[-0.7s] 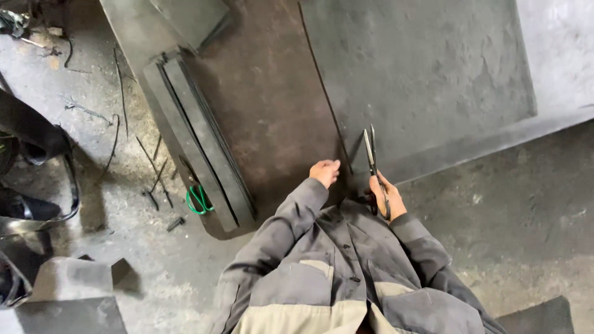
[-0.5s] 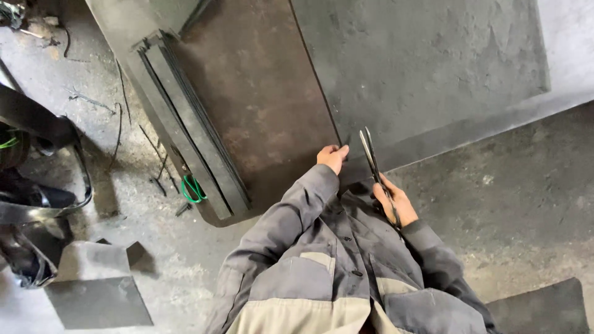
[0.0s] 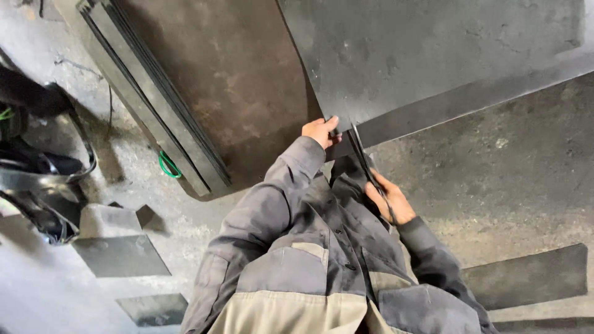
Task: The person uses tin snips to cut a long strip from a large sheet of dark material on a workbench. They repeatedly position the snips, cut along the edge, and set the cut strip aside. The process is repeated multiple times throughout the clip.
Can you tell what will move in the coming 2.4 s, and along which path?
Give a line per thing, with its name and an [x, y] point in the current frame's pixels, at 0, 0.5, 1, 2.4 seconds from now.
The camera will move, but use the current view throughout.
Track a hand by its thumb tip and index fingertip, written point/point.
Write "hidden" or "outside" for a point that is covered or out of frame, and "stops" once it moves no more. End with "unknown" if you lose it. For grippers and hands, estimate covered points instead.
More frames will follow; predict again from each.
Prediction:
metal tin snips: [366, 169] [361, 154] [360, 150] [355, 137]
large dark gray sheet: [436, 54] [432, 48] [432, 39] [435, 27]
right hand: [366, 187]/[369, 169] [356, 168]/[360, 150] [356, 163]/[358, 147] [349, 151]/[354, 125]

